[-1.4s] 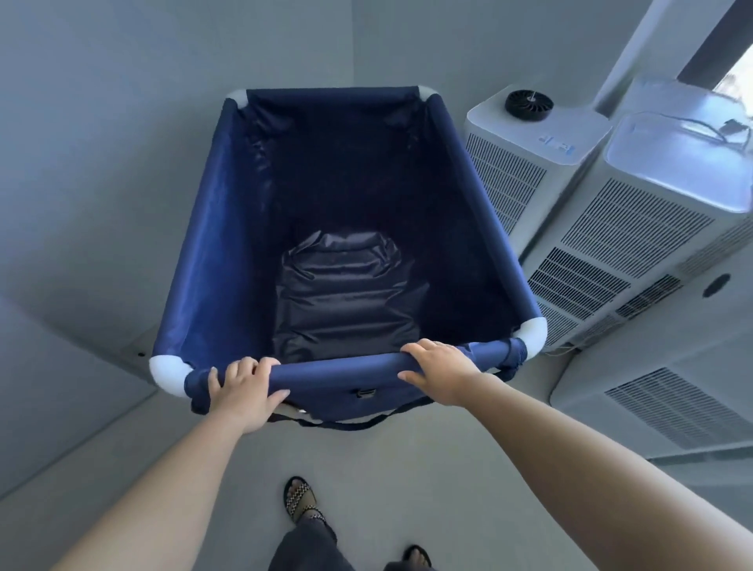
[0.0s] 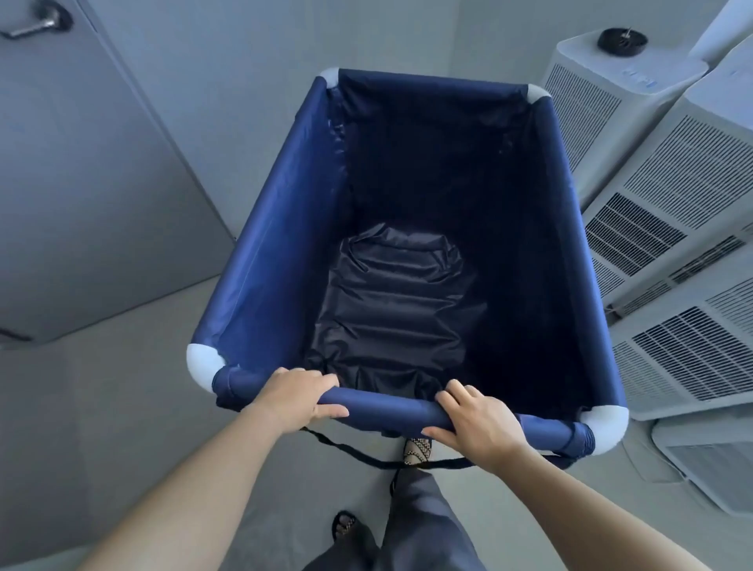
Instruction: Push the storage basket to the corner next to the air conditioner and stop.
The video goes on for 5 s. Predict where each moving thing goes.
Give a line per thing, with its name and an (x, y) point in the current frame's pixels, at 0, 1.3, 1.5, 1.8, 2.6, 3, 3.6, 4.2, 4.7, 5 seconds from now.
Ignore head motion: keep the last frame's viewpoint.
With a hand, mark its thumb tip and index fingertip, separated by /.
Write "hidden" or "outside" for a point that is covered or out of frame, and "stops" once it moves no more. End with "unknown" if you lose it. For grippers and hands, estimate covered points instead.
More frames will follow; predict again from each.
navy blue fabric storage basket cart: (414, 253) (429, 148) (418, 134) (389, 116) (375, 83) (383, 69) (369, 57) (352, 63) (334, 86) (318, 104)
left hand: (347, 407)/(326, 392) (370, 273)/(348, 260) (370, 257)/(349, 246) (330, 226)/(315, 216) (318, 176)/(307, 173) (328, 158)/(321, 152) (300, 140)/(295, 132) (288, 144)/(285, 135) (258, 164)/(262, 156) (229, 179)/(238, 170)
right hand: (422, 429)/(445, 407) (424, 279)/(445, 276) (423, 261)/(444, 258) (380, 234)/(402, 233) (365, 188)/(388, 189) (372, 166)/(394, 168) (340, 148)/(361, 153) (326, 156)/(349, 160) (292, 180)/(317, 186) (264, 203)/(291, 209)

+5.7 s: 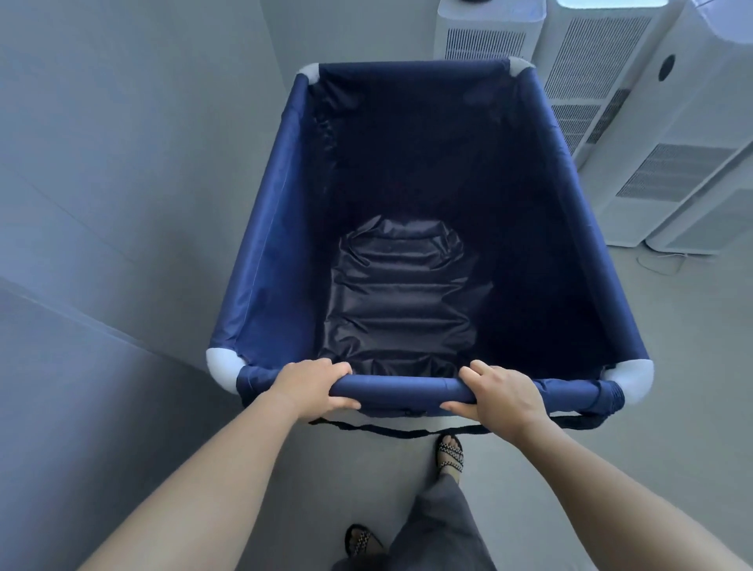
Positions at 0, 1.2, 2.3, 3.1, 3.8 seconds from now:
navy blue fabric storage basket cart: (418, 233) (382, 171) (345, 110) (339, 76) (311, 69)
left hand: (360, 400)/(344, 383) (384, 322)/(365, 312) (350, 228)/(335, 224) (321, 183)/(309, 179) (280, 169)/(271, 164)
right hand: (443, 403)/(468, 385) (453, 301)/(468, 284) (407, 209)/(421, 198) (377, 175)/(395, 169) (332, 165)/(352, 162)

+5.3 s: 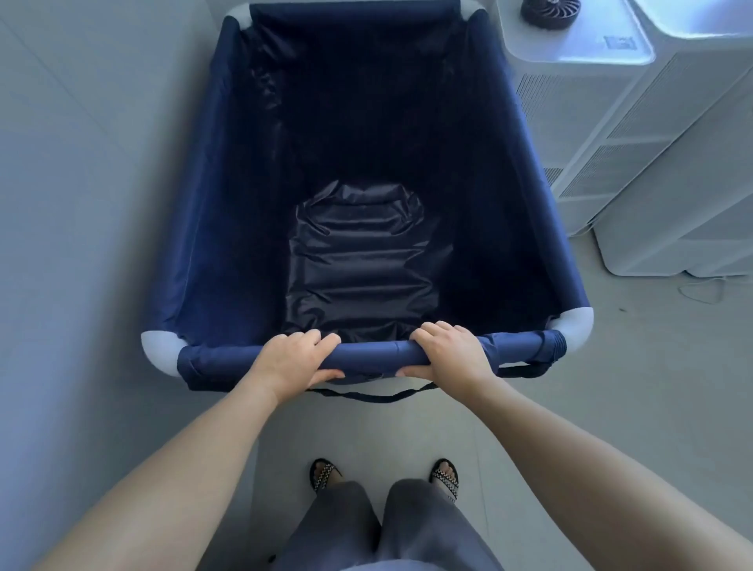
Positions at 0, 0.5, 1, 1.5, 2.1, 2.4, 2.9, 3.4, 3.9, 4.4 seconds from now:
navy blue fabric storage basket cart: (362, 191) (352, 191) (346, 194) (333, 173) (327, 176) (329, 180) (334, 184) (338, 184) (343, 174) (328, 165)
left hand: (340, 378)/(326, 348) (306, 372)/(301, 345) (303, 372)/(300, 347) (274, 334)/(271, 310) (283, 339)/(288, 306) (288, 338)/(280, 319) (296, 344)/(285, 327) (292, 356)/(287, 324) (293, 341)/(289, 313) (289, 340)/(287, 322)
right hand: (395, 371)/(413, 343) (400, 372)/(422, 347) (398, 371)/(419, 351) (363, 332)/(384, 314) (376, 342)/(387, 315) (378, 349)/(390, 322) (390, 341)/(398, 325) (395, 341)/(401, 321) (398, 327)/(402, 310) (394, 321)/(399, 311)

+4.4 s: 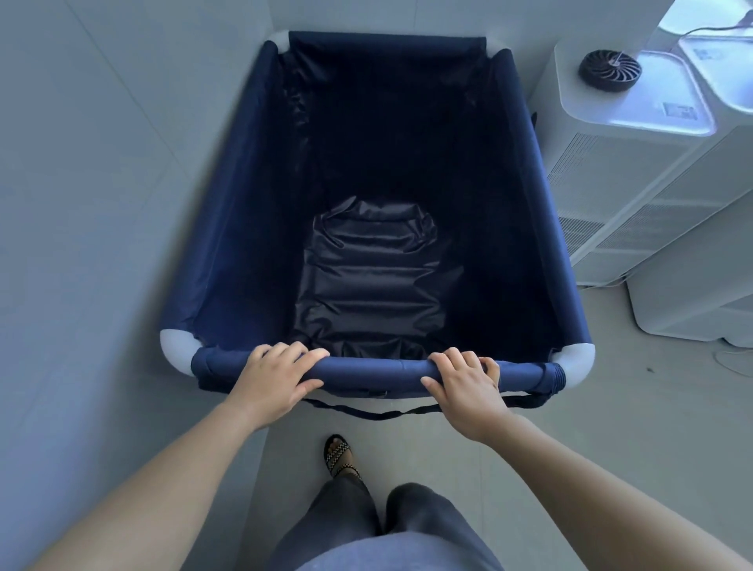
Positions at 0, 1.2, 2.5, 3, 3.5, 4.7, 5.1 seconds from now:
navy blue fabric storage basket cart: (379, 212) (380, 226) (372, 220) (382, 225) (391, 228) stops
left hand: (319, 381)/(318, 360) (300, 369)/(307, 347) (310, 366)/(302, 352) (333, 368)/(334, 351) (331, 368)/(328, 354) (331, 365)/(328, 350) (328, 361)/(327, 346)
right hand: (426, 375)/(431, 363) (451, 370)/(456, 359) (453, 365)/(459, 365) (443, 372)/(458, 362) (443, 373)/(453, 361) stops

